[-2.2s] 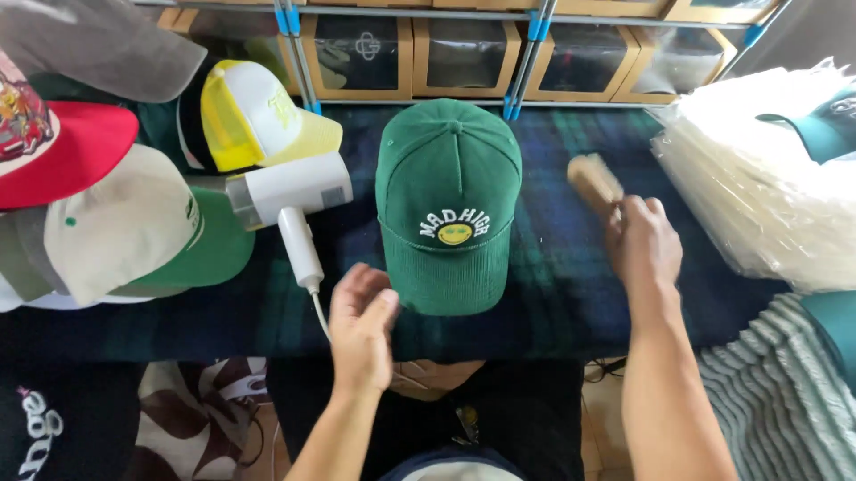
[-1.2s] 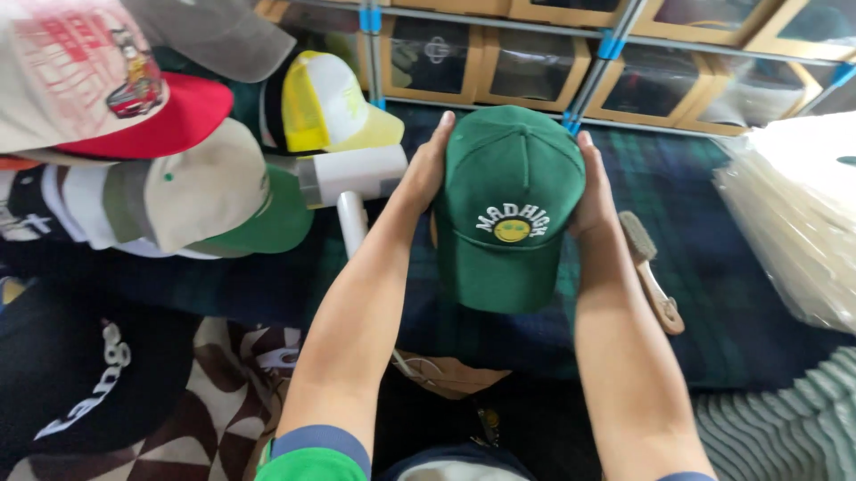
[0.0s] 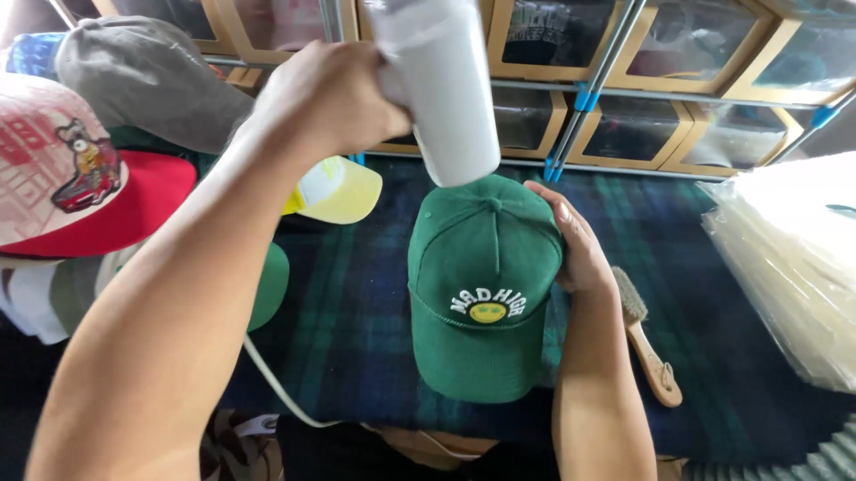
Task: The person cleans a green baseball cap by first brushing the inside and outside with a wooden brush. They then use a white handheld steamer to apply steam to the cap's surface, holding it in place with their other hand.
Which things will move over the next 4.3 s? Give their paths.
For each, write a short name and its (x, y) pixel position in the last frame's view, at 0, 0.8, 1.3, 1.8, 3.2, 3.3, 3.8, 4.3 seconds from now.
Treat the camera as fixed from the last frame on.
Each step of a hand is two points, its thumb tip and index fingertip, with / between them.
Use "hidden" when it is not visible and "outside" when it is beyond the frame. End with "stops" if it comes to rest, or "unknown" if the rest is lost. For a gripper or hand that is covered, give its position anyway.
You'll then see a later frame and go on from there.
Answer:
white handheld steamer: (439, 87) (548, 118) (524, 112) (517, 110) (472, 101) (463, 112) (458, 113) (463, 118)
left hand: (401, 127)/(398, 101) (489, 116)/(486, 108) (471, 119)/(467, 104) (458, 109)/(454, 114) (415, 126)/(428, 95) (412, 135)/(419, 110) (402, 133)/(403, 128) (397, 147)/(394, 132)

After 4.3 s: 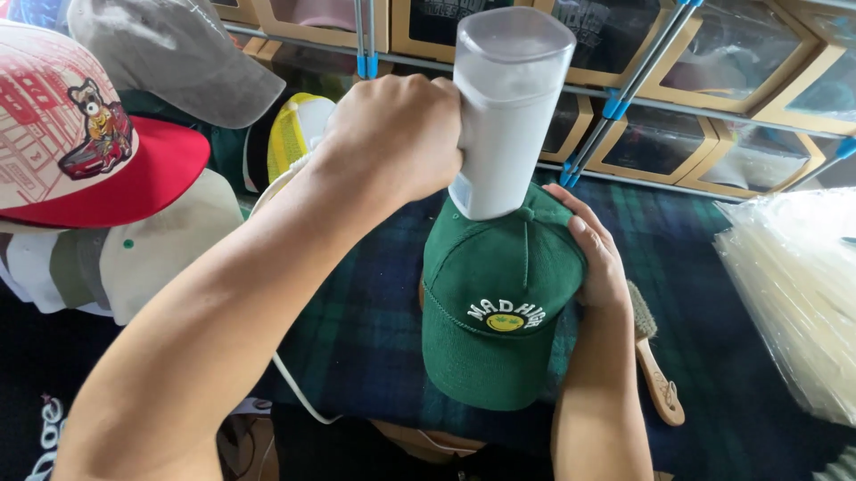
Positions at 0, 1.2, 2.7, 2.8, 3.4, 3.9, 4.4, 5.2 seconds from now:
white handheld steamer: (504, 118) (359, 254) (555, 105) (551, 109) (394, 168) (378, 183) (413, 185) (550, 116)
left hand: (432, 142)/(428, 125) (372, 287)/(355, 297) (507, 121)/(501, 97) (505, 123)/(495, 94) (383, 208)/(372, 207) (380, 221)/(361, 233) (400, 209)/(386, 216) (486, 122)/(486, 103)

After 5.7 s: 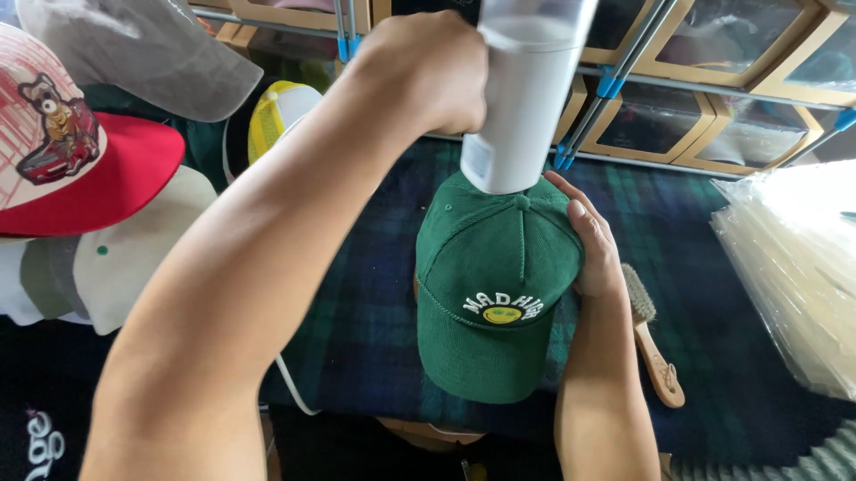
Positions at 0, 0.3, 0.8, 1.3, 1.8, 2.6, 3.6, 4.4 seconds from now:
white handheld steamer: (522, 94) (397, 135) (348, 220) (367, 196) (361, 291) (664, 157) (551, 91) (642, 150)
green MADHIGH baseball cap: (496, 285) (499, 280) (499, 278) (496, 280) (523, 304) (495, 287) (508, 294) (517, 296)
left hand: (453, 103)/(455, 85) (368, 191)/(342, 171) (357, 262)/(338, 275) (357, 231)/(350, 238) (418, 372)/(415, 352) (438, 210)/(445, 179) (512, 250)/(501, 200) (504, 243)/(498, 200)
right hand: (572, 202)/(549, 176) (574, 201)/(549, 173) (573, 203)/(548, 169) (571, 203)/(543, 177) (498, 436)/(503, 334) (689, 226)/(689, 184) (584, 109)/(601, 120) (674, 217)/(667, 184)

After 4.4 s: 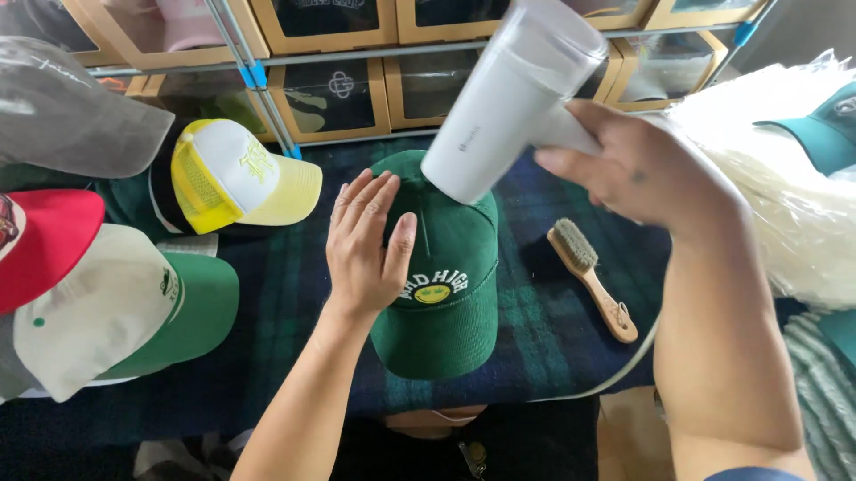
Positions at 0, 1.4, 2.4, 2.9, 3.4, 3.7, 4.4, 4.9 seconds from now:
white handheld steamer: (511, 104) (573, 243) (473, 96) (431, 73) (538, 140) (496, 87) (479, 96) (580, 218)
left hand: (406, 219)/(397, 181) (401, 222)/(389, 179) (406, 225)/(381, 178) (405, 224)/(355, 170) (408, 223)/(359, 168) (404, 223)/(359, 168) (405, 219)/(352, 165) (408, 220)/(376, 173)
right hand: (548, 159)/(548, 131) (577, 277)/(567, 281) (513, 146)/(514, 109) (459, 77)/(480, 86) (567, 165)/(561, 176) (538, 132)/(535, 104) (508, 113)/(513, 122) (591, 258)/(589, 250)

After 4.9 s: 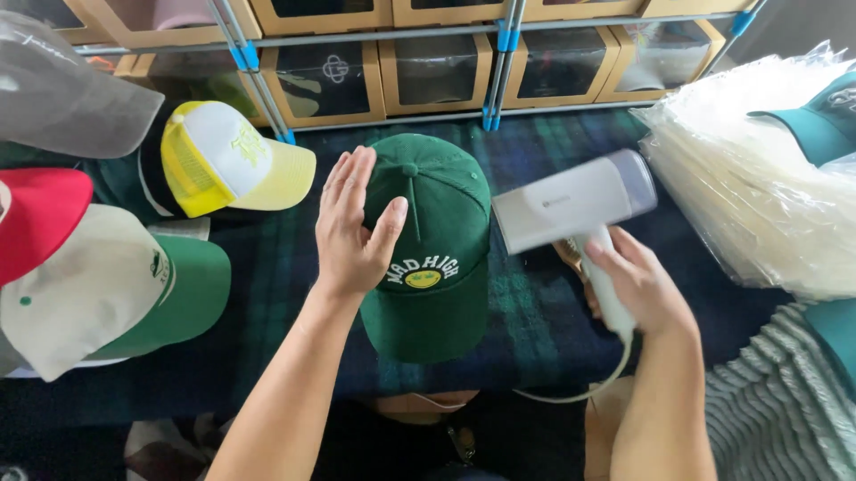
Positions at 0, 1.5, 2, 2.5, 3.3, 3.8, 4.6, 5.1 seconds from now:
white handheld steamer: (572, 204) (544, 299) (511, 180) (557, 293) (545, 216) (545, 120) (566, 267) (295, 311)
green MADHIGH baseball cap: (424, 247) (416, 244) (417, 248) (417, 244) (414, 244) (417, 247) (395, 295) (421, 253)
left hand: (400, 202)/(368, 153) (386, 169)/(401, 149) (386, 169)/(400, 148) (390, 168)/(398, 146) (391, 167)/(395, 144) (387, 168)/(394, 143) (496, 425)/(451, 313) (329, 349)/(324, 332)
right hand: (583, 244)/(581, 236) (509, 341)/(533, 308) (505, 262)/(534, 230) (525, 331)/(543, 338) (516, 285)/(558, 293) (535, 187)/(552, 164) (487, 354)/(524, 305) (417, 149)/(412, 135)

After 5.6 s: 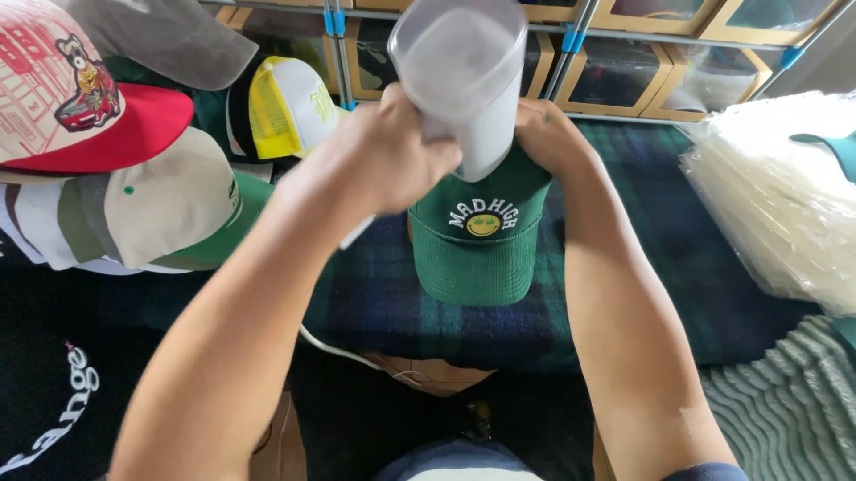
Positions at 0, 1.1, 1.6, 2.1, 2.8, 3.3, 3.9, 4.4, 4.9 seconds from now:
white handheld steamer: (461, 83) (395, 178) (345, 171) (344, 228) (515, 288) (539, 285) (507, 288) (387, 243) (407, 153)
left hand: (453, 140)/(421, 109) (417, 219)/(412, 214) (362, 204)/(362, 213) (380, 258)/(382, 269) (460, 300)/(460, 297) (497, 287)/(481, 289) (452, 292)/(448, 292) (380, 281)/(366, 248) (424, 209)/(406, 196)
right hand: (501, 111)/(491, 123) (504, 96)/(487, 94) stops

